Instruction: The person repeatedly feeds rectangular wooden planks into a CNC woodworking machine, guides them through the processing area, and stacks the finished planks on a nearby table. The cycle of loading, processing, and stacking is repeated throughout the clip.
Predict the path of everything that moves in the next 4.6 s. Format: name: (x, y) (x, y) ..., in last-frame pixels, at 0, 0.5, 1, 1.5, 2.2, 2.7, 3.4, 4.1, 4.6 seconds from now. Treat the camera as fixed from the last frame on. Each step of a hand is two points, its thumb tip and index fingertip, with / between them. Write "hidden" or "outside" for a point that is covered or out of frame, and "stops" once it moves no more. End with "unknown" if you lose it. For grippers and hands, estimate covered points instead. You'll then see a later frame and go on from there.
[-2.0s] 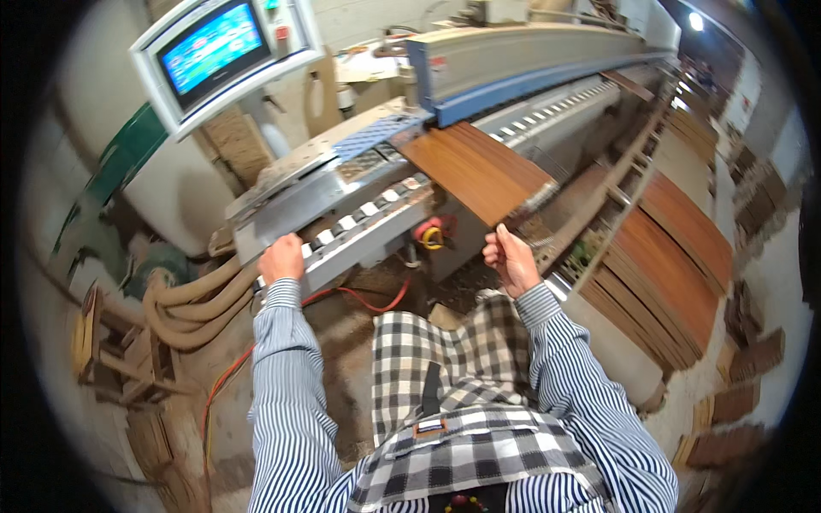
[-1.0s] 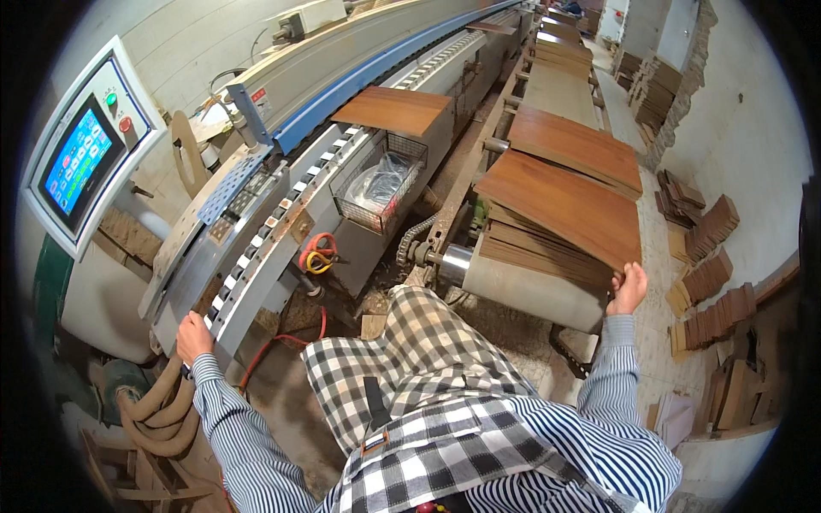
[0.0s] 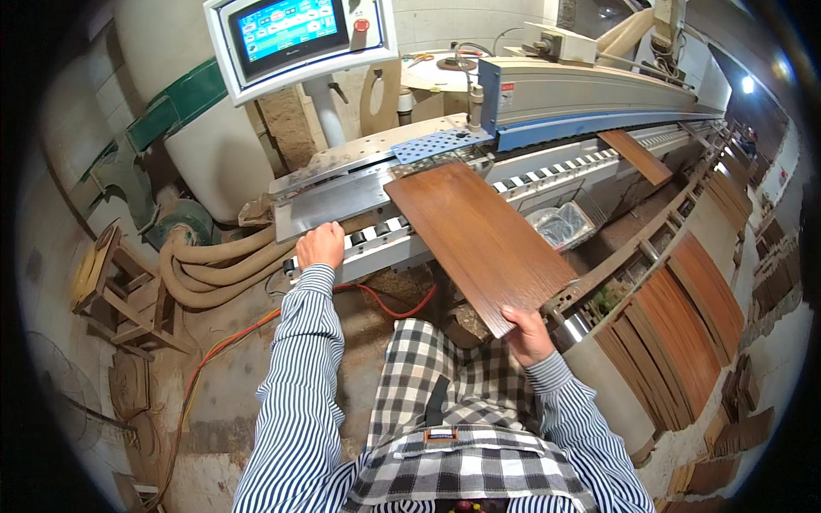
brown wooden plank: (477, 240) (427, 228) (438, 227) (490, 211) (684, 146) stops
brown wooden plank: (680, 333) (680, 333) (680, 333) (680, 333) (680, 333) (677, 334) (607, 294) (432, 227) (433, 223)
right hand: (508, 311)/(502, 296) (423, 311)/(417, 295) (437, 303)/(433, 295) (496, 275)/(490, 287) (661, 367)/(680, 362) (693, 408)/(696, 409) (613, 385)/(617, 365) (435, 305)/(426, 294) (430, 304)/(426, 294)

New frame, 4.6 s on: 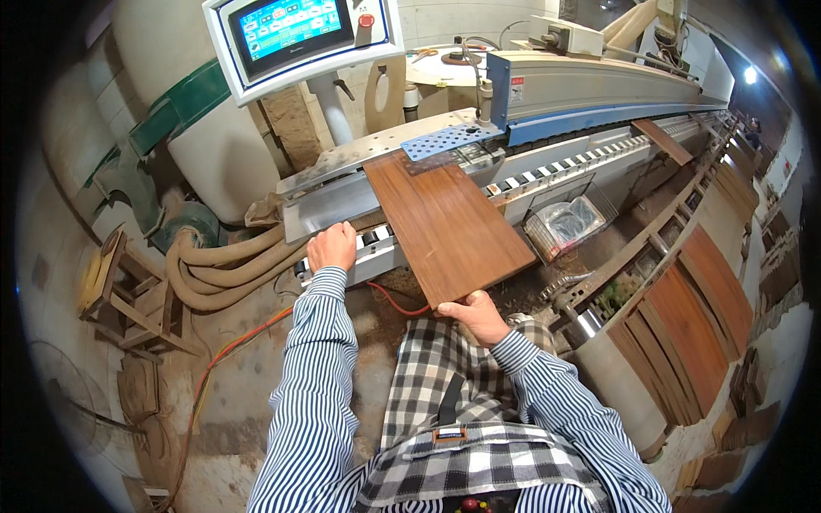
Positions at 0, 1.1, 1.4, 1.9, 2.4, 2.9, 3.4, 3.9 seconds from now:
brown wooden plank: (448, 226) (557, 197) (646, 170) stops
brown wooden plank: (689, 331) (689, 331) (689, 331) (685, 331) (666, 328) (527, 235) (439, 226) (447, 223)
right hand: (442, 305)/(437, 294) (565, 260)/(549, 263) (662, 355)/(673, 348) (699, 406)/(701, 408) (655, 407)/(650, 394) (565, 315)/(549, 306) (429, 313)/(410, 299) (434, 306)/(424, 294)

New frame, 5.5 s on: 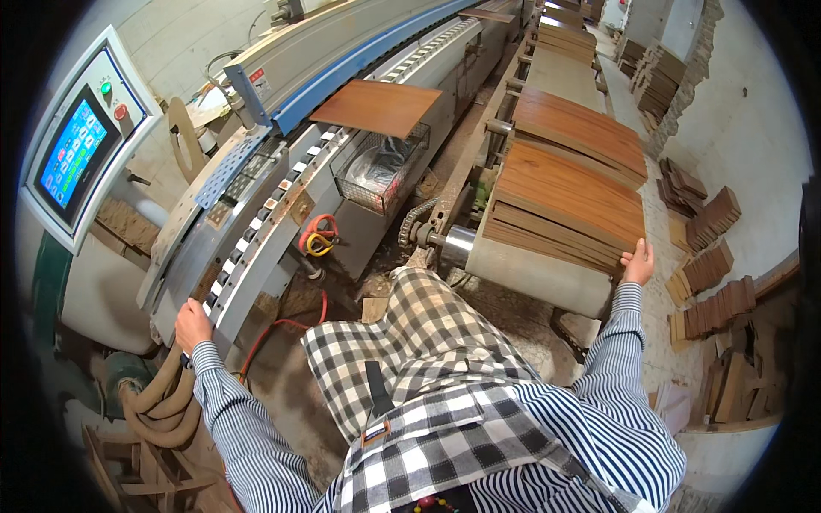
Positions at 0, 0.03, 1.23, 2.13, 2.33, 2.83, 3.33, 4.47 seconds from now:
brown wooden plank: (571, 192) (572, 193) (571, 203) (144, 322) (126, 335) (152, 299) (237, 215) (382, 23)
brown wooden plank: hidden hidden hidden (547, 208) (547, 208) (547, 208) (547, 208) (564, 201)
right hand: (641, 240)/(643, 242) (641, 240)/(642, 243) (628, 265)/(621, 263) (305, 307)/(296, 303) (285, 344)/(277, 339) (297, 316)/(293, 316) (344, 237)/(348, 253) (620, 260)/(616, 260)

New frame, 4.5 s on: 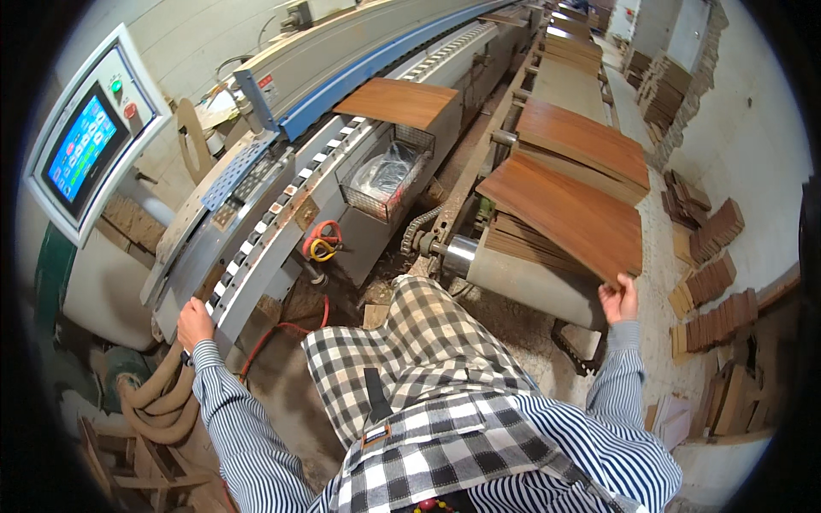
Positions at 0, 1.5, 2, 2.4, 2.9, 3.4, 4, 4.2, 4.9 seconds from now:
brown wooden plank: (567, 214) (176, 307) (202, 270) (241, 235) (380, 105) stops
brown wooden plank: hidden (557, 213) (557, 213) (557, 213) (557, 213) (570, 211) (534, 223) (506, 229) (203, 286)
right hand: (621, 273)/(617, 273) (281, 349)/(269, 338) (305, 308)/(299, 309) (326, 271)/(321, 272) (388, 219)/(380, 228) (630, 260)/(639, 260) (583, 281)/(577, 276) (567, 292)/(559, 282) (311, 312)/(300, 307)

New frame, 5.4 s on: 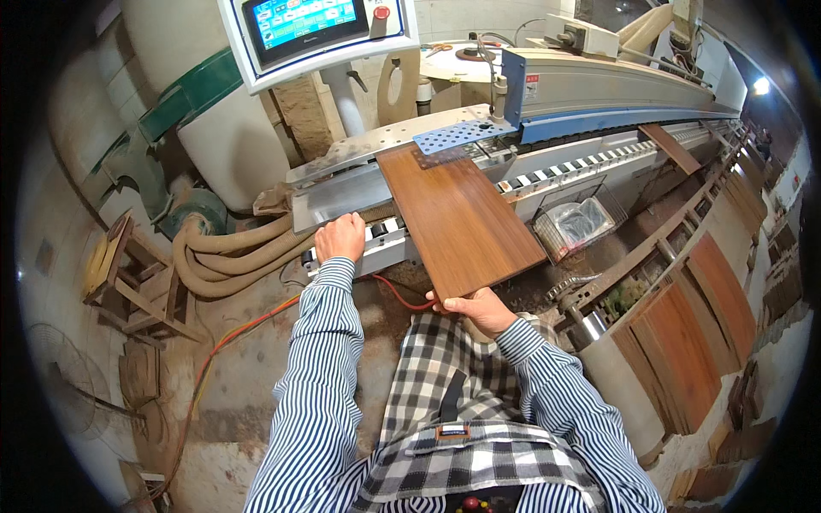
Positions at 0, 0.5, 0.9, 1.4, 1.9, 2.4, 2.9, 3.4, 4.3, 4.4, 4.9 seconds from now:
brown wooden plank: (459, 221) (481, 217) (523, 204) (648, 177) stops
brown wooden plank: (684, 344) (684, 344) (684, 344) (684, 344) (681, 348) (668, 348) (539, 244) (452, 228) (496, 214) (503, 213) (560, 199)
right hand: (447, 300)/(436, 290) (464, 291)/(456, 285) (519, 267)/(509, 270) (611, 314)/(611, 304) (694, 419)/(696, 422) (647, 413)/(642, 406) (574, 326)/(563, 314) (441, 307)/(425, 293) (472, 287)/(464, 287) (483, 283)/(473, 279) (551, 255)/(536, 264)

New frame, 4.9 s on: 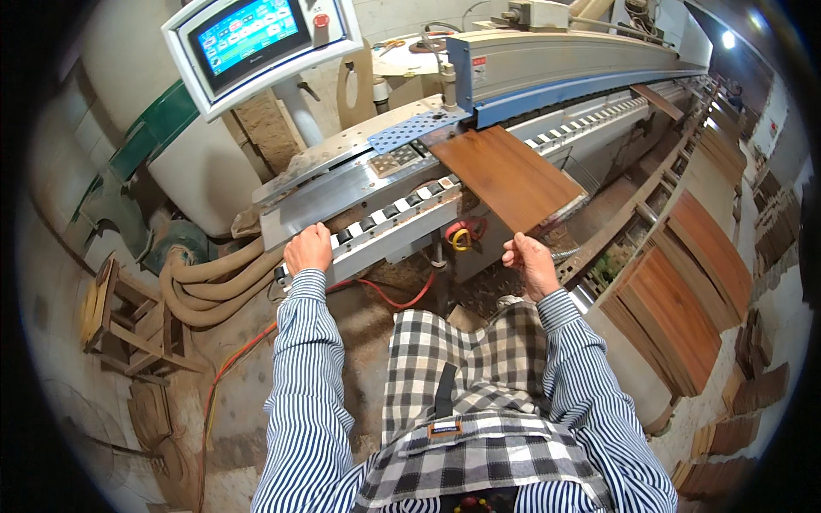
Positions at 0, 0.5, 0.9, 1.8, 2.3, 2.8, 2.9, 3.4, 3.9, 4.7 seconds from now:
brown wooden plank: (505, 177) (616, 102) stops
brown wooden plank: (676, 312) (676, 312) (672, 308) (498, 225) (409, 224) (416, 219) (422, 216) (460, 199) (512, 174) (568, 142)
right hand: (520, 234)/(507, 246) (679, 357)/(690, 357) (693, 376)/(696, 377) (556, 302)/(550, 285) (413, 305)/(398, 301) (416, 300)/(407, 299) (423, 295)/(414, 295) (467, 266)/(457, 278) (537, 237)/(520, 252) (690, 379)/(693, 380)

